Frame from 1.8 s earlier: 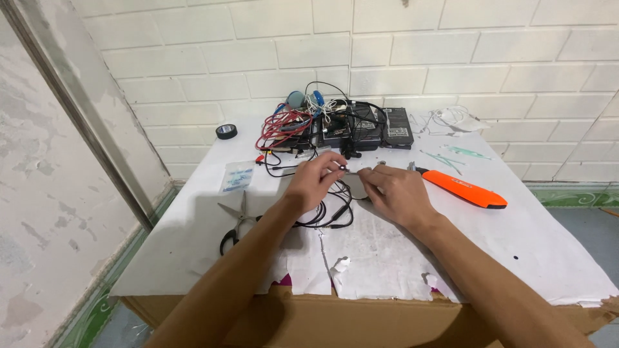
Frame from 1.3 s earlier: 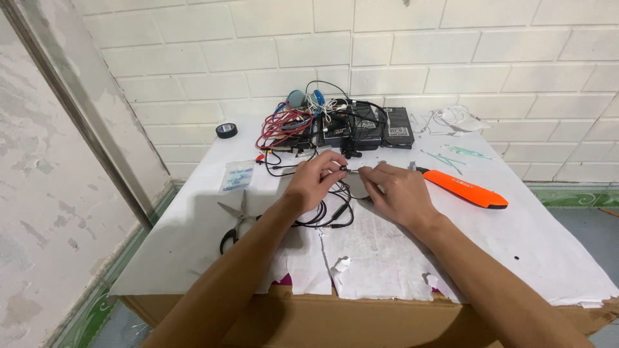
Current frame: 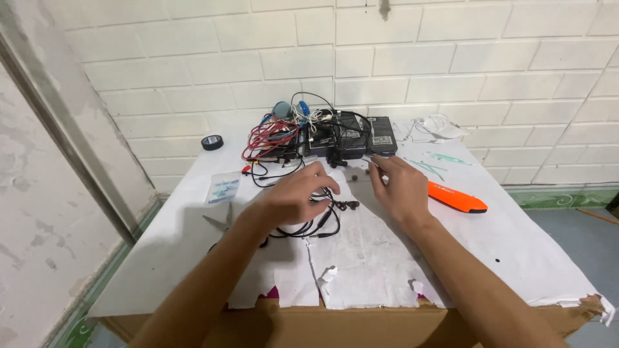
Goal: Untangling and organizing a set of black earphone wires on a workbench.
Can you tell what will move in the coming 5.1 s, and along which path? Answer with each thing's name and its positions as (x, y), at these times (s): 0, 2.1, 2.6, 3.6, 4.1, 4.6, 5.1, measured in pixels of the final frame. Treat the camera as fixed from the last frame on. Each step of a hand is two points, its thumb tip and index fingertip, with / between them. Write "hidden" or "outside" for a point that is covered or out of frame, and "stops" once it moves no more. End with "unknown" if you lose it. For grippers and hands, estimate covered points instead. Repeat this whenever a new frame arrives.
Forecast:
black wired earphones: (317, 213) (311, 211) (311, 211) (313, 232) stops
metal tweezers: (377, 168) (385, 161) (365, 174) (354, 176) (349, 186) (349, 186) (347, 192)
left hand: (327, 203)/(333, 194) outside/(346, 313) (346, 206)/(347, 190) (333, 172)/(340, 177) (325, 176)/(336, 181) (338, 186)/(341, 183) (329, 182)/(337, 176)
right hand: (372, 166)/(372, 159) (370, 167)/(392, 154) (368, 182)/(364, 173) (354, 185)/(356, 168) (348, 190)/(349, 174) (349, 187)/(345, 179) (347, 193)/(346, 187)

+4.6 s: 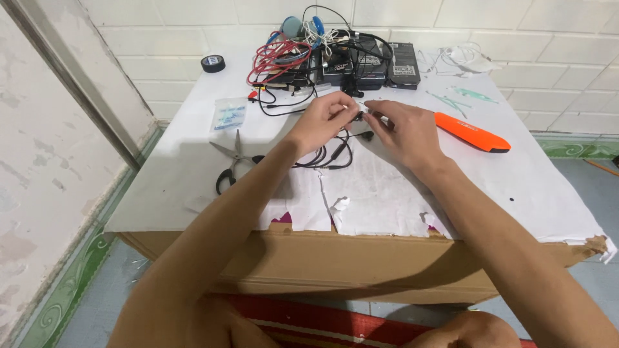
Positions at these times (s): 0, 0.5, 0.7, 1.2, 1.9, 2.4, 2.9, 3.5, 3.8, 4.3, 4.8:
black wired earphones: (331, 150) (329, 150) (328, 150) (333, 139) (322, 135) (334, 142) stops
metal tweezers: (368, 111) (366, 118) (364, 118) (371, 119) (366, 122) (374, 127) (376, 129) stops
left hand: (356, 112)/(359, 109) (346, 108)/(355, 102) (346, 106)/(357, 104) (351, 113)/(362, 105) (355, 120)/(364, 111) (359, 124)/(369, 115) (358, 120)/(370, 114) (360, 125)/(369, 115) (360, 120)/(370, 117) (361, 118)/(370, 117) (364, 115)/(371, 115)
right hand: (368, 112)/(365, 103) (365, 119)/(365, 113) (363, 122)/(363, 116) (366, 125)/(364, 121) (367, 128)/(365, 124) (375, 131)/(370, 126) stops

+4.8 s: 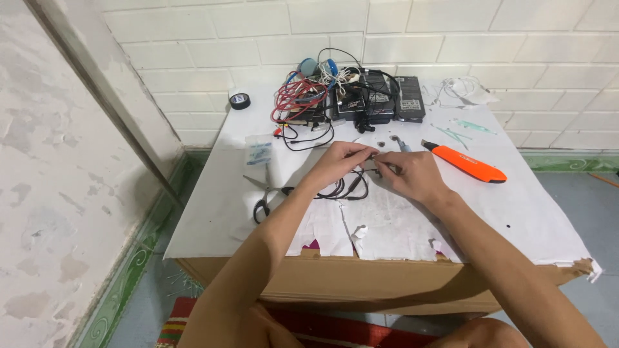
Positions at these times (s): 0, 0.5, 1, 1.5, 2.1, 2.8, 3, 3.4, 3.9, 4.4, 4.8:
black wired earphones: (348, 185) (346, 185) (346, 184) (345, 184) (344, 185) (331, 176) (332, 175) (332, 177) (334, 174) (334, 180) (343, 186)
metal tweezers: (383, 161) (381, 161) (383, 161) (384, 161) (390, 160) (384, 156) (376, 163) (398, 140) (409, 136) (376, 162) (416, 139)
left hand: (370, 151)/(375, 150) (369, 156)/(375, 148) (368, 156)/(374, 150) (368, 157)/(371, 150) (365, 153)/(369, 145) (329, 161)/(332, 155) (327, 171)/(325, 163) (317, 171)/(323, 168) (315, 163)/(332, 159) (347, 182)/(356, 165) (331, 166)/(347, 147)
right hand: (381, 163)/(376, 160) (381, 164)/(376, 159) (382, 163)/(376, 159) (382, 163)/(378, 160) (385, 162)/(382, 158) (369, 176)/(375, 158) (371, 179)/(376, 168) (389, 169)/(390, 154) (404, 154)/(408, 141) (376, 171)/(375, 161) (393, 149)/(392, 148)

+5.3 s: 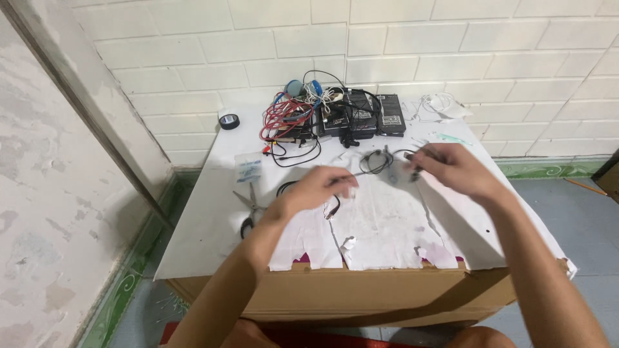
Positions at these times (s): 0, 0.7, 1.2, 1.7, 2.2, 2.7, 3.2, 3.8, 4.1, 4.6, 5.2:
black wired earphones: (353, 179) (322, 199) (315, 198) (295, 198) (297, 193) (294, 200) stops
metal tweezers: (426, 150) (426, 204) (418, 208) (421, 169) (424, 137) (354, 166) stops
small blue-grey craft knife: (392, 172) (392, 172) (392, 172) (392, 172) (392, 172) (417, 175) (445, 178) (441, 211) (433, 210) stops
left hand: (349, 186)/(354, 184) (256, 204)/(258, 204) (267, 215)/(268, 193) (372, 218)/(369, 205) (402, 226)/(410, 219) (350, 167)/(351, 161) (390, 217)/(392, 210) (388, 217)/(395, 219) (384, 215)/(400, 220) (381, 215)/(403, 226) (388, 218)/(394, 222)
right hand: (414, 157)/(411, 173) (422, 211)/(417, 206) (414, 217)/(410, 207) (467, 164)/(459, 164) (427, 151)/(427, 141) (367, 157)/(381, 158) (439, 208)/(451, 191) (446, 244)/(436, 225) (441, 242)/(438, 223) (430, 244)/(434, 231) (431, 241)/(437, 230)

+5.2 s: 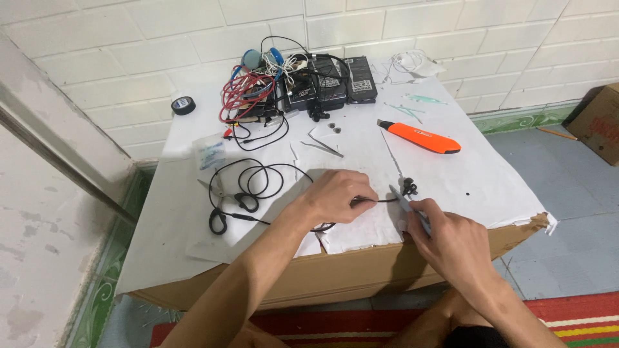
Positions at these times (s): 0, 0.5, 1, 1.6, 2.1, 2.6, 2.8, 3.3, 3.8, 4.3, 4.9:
small blue-grey craft knife: (409, 209) (410, 213) (405, 213) (408, 211) (396, 214) (393, 213) (387, 213) (382, 211) (380, 208) (379, 206) (373, 208)
left hand: (368, 199)/(375, 202) (372, 227)/(369, 197) (372, 242)/(366, 201) (374, 257)/(364, 196) (372, 268)/(363, 196) (373, 265)/(363, 197) (378, 257)/(365, 197) (373, 246)/(357, 206) (378, 256)/(358, 207) (374, 254)/(357, 204) (366, 262)/(358, 206)
right hand: (415, 219)/(421, 207) (407, 220)/(411, 205) (406, 220)/(409, 213) (408, 221)/(414, 205) (398, 220)/(403, 209) (393, 221)/(398, 209) (392, 224)/(397, 212) (389, 221)/(394, 208) (387, 216)/(389, 203) (384, 215)/(389, 205) (381, 217)/(386, 208)

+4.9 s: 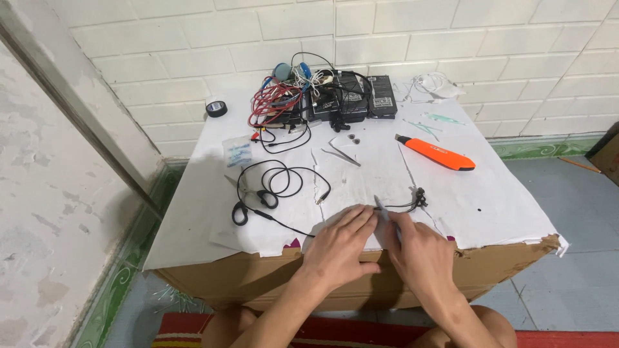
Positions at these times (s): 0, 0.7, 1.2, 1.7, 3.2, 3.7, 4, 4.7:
small blue-grey craft knife: (387, 216) (383, 219) (383, 219) (384, 218) (376, 218) stops
left hand: (376, 269)/(372, 214) (366, 245)/(365, 205) (371, 250)/(364, 216) (369, 251)/(364, 215) (358, 221)/(359, 197) (350, 214)/(351, 214) stops
right hand: (394, 226)/(399, 218) (387, 231)/(393, 219) (389, 228)/(395, 221) (389, 224)/(396, 217) (382, 231)/(388, 222) stops

